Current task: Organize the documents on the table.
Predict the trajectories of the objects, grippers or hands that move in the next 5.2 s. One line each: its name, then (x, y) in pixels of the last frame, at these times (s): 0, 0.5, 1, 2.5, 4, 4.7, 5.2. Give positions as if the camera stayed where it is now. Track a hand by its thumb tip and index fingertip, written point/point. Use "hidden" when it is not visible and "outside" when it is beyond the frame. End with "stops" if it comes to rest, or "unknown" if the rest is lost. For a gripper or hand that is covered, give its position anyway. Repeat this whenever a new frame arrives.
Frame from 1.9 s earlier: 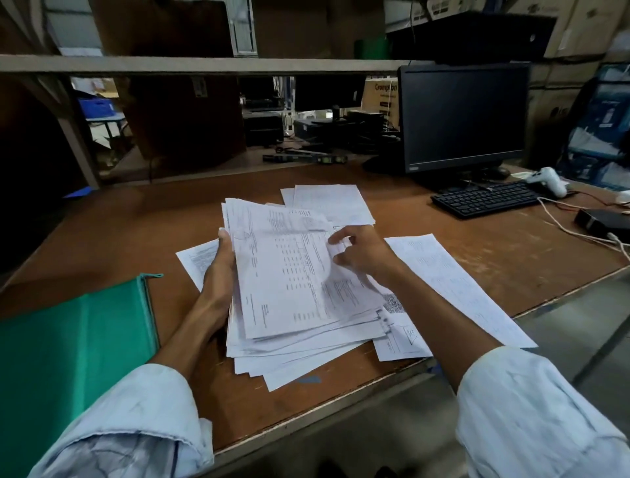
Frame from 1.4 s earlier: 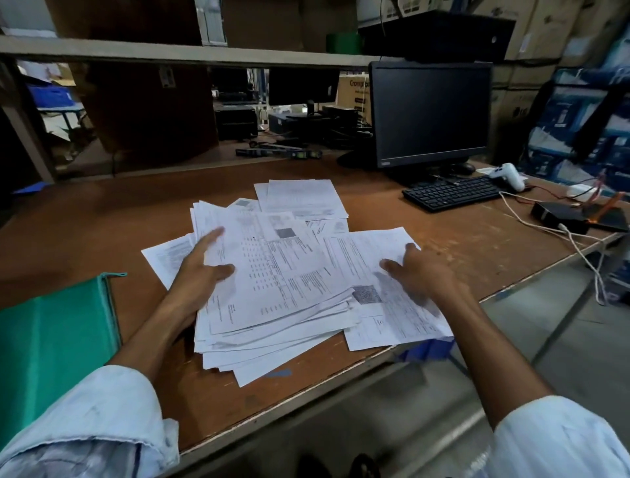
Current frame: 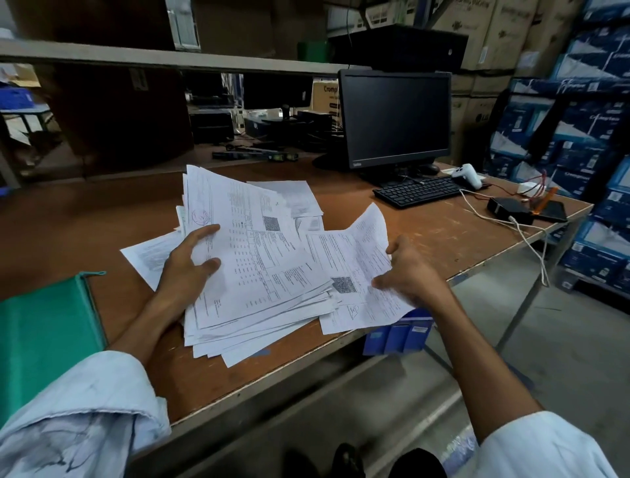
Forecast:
stack of white documents: (256, 278) (258, 276) (251, 281) (202, 233) (264, 277) stops
printed sheet with number columns: (251, 248) (251, 252) (217, 257) hidden hidden hidden hidden
signed form with QR code: (356, 271) (364, 260) (283, 236) (185, 203) (261, 255) stops
stamped sheet with printed table: hidden hidden hidden (330, 202) (330, 202) (321, 218) (327, 219)
left hand: (218, 258)/(219, 227) (218, 258)/(218, 227) (198, 228)/(217, 225) (173, 230)/(164, 214) (234, 266)/(228, 242) (232, 264)/(219, 228) (232, 264)/(224, 235)
right hand: (375, 285)/(387, 254) (376, 243)/(364, 233) (310, 225)/(307, 217) (321, 251)/(321, 234) (327, 235)/(350, 246) (351, 225)/(363, 234) (347, 229)/(354, 210)

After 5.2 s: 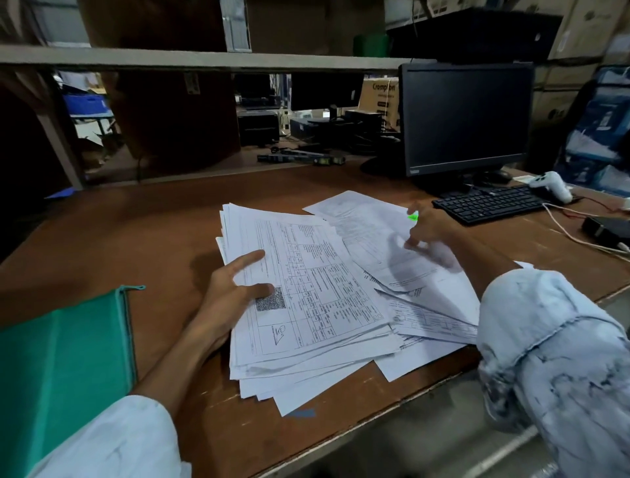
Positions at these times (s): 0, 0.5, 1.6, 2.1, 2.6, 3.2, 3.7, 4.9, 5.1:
stamped sheet with printed table: (384, 241) (400, 211) (301, 287) (303, 285) (304, 285) (302, 286) hidden hidden hidden
sheet with green sticker: (349, 205) (349, 205) (349, 205) (402, 240) (401, 242) (425, 215) (333, 277) (303, 277) (302, 278)
invoice sheet with QR code: (443, 286) (443, 286) (443, 286) (443, 286) (443, 286) (443, 286) (443, 286) (464, 311) (464, 312)
left hand: (272, 288)/(265, 254) (271, 288)/(266, 253) (270, 280)/(235, 231) (275, 285)/(266, 253) (274, 287)/(266, 255) (275, 286)/(262, 250) (250, 249)/(264, 248) (255, 278)/(264, 255) (255, 279)/(263, 256)
right hand: (403, 250)/(412, 227) (437, 182)/(411, 181) (381, 261)/(380, 243) (417, 254)/(433, 261) (424, 238)/(444, 224) (445, 204)/(434, 201) (369, 260)/(363, 250) (439, 272)/(443, 252) (439, 274)/(443, 253)

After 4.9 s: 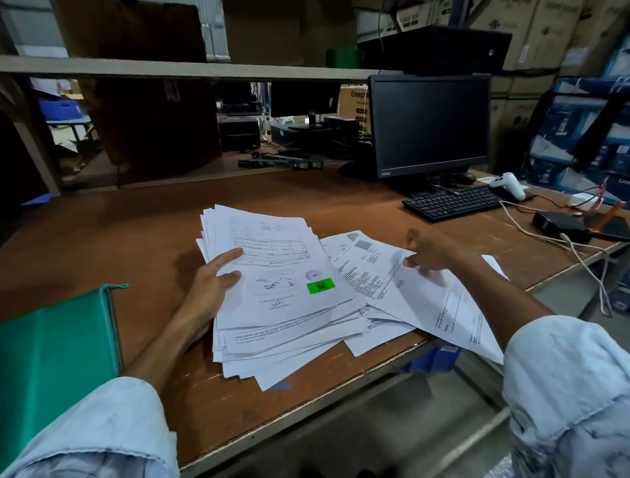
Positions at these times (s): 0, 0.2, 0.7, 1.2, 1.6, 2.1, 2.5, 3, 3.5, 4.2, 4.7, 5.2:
stack of white documents: (281, 291) (279, 291) (280, 290) (280, 288) (281, 306) (285, 290) (281, 288) (282, 290) stops
invoice sheet with QR code: (418, 291) (418, 292) (420, 291) (406, 187) (301, 282) (283, 271) (288, 275) (287, 280) (281, 276) hidden hidden hidden
densely printed form with QR code: hidden hidden hidden (453, 295) (453, 295) (453, 295) (449, 306) (434, 263) (411, 234) (285, 282) stops
left hand: (236, 273)/(244, 252) (235, 273)/(243, 253) (235, 272)/(243, 250) (253, 281)/(245, 251) (222, 247)/(244, 255) (251, 277)/(226, 234) (252, 278)/(225, 231) (251, 280)/(232, 232) (250, 278)/(243, 249) (235, 253)/(249, 256) (250, 276)/(223, 232) (247, 278)/(221, 233)
right hand: (406, 263)/(409, 246) (406, 265)/(409, 246) (417, 253)/(402, 232) (443, 163)/(436, 156) (327, 253)/(327, 247) (344, 250)/(346, 235) (418, 280)/(406, 252) (455, 222)/(445, 214) (433, 191)/(432, 172) (320, 244)/(312, 235) (367, 259)/(394, 249) (362, 262)/(380, 259)

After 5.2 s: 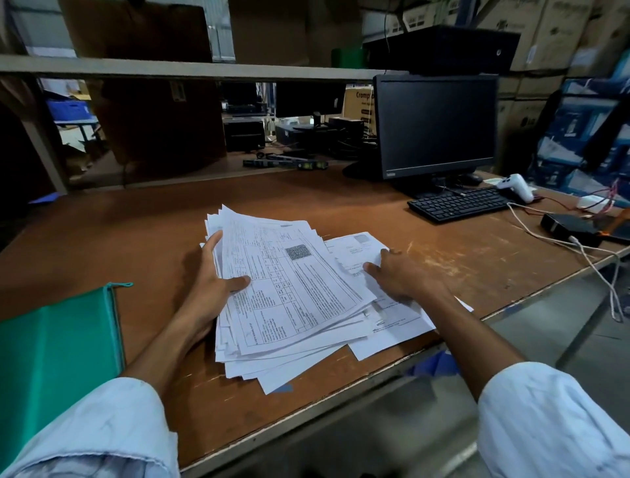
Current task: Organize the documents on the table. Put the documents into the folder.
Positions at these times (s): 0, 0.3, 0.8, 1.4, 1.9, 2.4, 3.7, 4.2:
stack of white documents: (287, 294) (289, 293) (288, 292) (291, 290) (291, 290) (281, 260) (231, 171) (227, 167)
invoice sheet with QR code: (389, 298) (382, 299) (385, 291) (370, 158) (275, 256) (241, 237) (152, 136) (180, 142)
left hand: (251, 278)/(224, 232) (250, 277)/(225, 231) (251, 278)/(231, 229) (259, 281)/(249, 250) (227, 242)/(252, 248) (246, 263)/(195, 203) (183, 166)/(108, 98) (173, 183)/(129, 133)
right hand: (366, 263)/(384, 260) (362, 265)/(389, 260) (393, 268)/(394, 248) (407, 146)/(394, 134) (326, 249)/(327, 244) (314, 245)/(328, 212) (282, 163)/(315, 113) (283, 165)/(298, 130)

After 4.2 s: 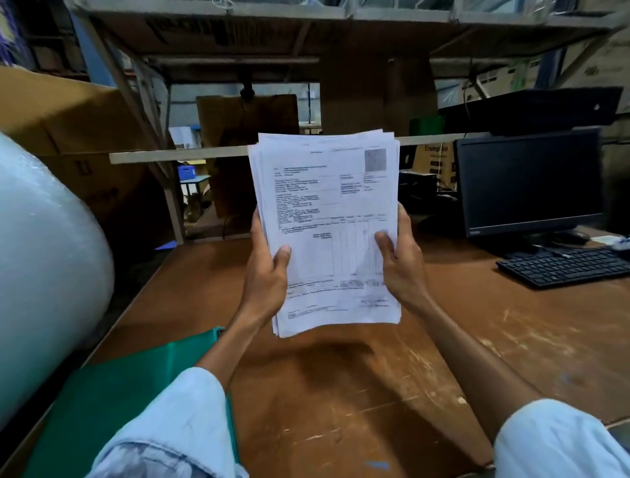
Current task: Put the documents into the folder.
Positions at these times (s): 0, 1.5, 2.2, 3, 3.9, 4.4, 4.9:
stack of white documents: (330, 235) (330, 250) (330, 262) stops
invoice sheet with QR code: (332, 237) (330, 250) (330, 262) stops
left hand: (285, 248)/(258, 209) (284, 270)/(260, 218) (283, 271)/(261, 223) (284, 264)/(260, 223) (285, 263)/(264, 218) (284, 267)/(262, 218) (288, 266)/(260, 231)
right hand: (378, 233)/(392, 202) (369, 261)/(391, 222) (320, 174)/(322, 120) (322, 202)/(328, 163) (336, 196)/(343, 175) (374, 228)/(395, 198) (374, 246)/(399, 213)

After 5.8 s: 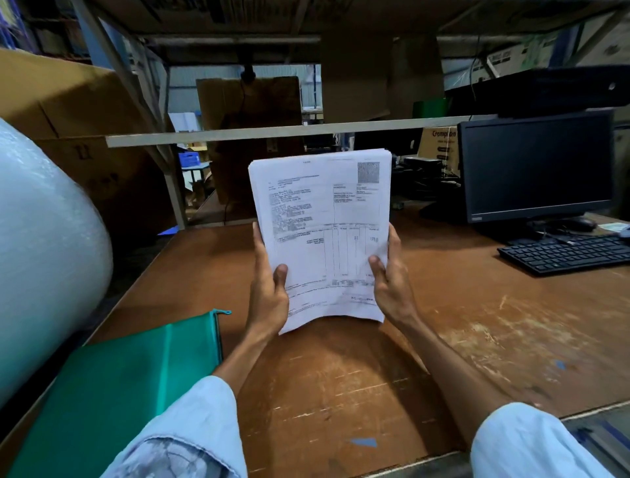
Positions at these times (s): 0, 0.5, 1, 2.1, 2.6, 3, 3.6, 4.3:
stack of white documents: (323, 239) (326, 249) (329, 271) (332, 280) (327, 281) (354, 285) (410, 269) (416, 273)
invoice sheet with QR code: (323, 239) (326, 249) (329, 269) (332, 278) (327, 279) (354, 281) (410, 264) (419, 265)
green zip folder: (123, 384) (123, 384) (123, 384) (123, 384) (123, 384) (115, 433) (251, 336) (260, 332)
left hand: (283, 259)/(253, 223) (278, 265)/(256, 221) (277, 275)/(282, 247) (301, 284)/(280, 249) (289, 288)/(274, 259) (224, 365)/(211, 361) (316, 339)/(308, 340) (311, 314)/(308, 310)
right hand: (374, 257)/(387, 227) (372, 247)/(390, 216) (379, 261)/(373, 236) (367, 280)/(367, 244) (355, 283)/(352, 248) (379, 291)/(381, 258) (436, 282)/(446, 252) (440, 286)/(446, 260)

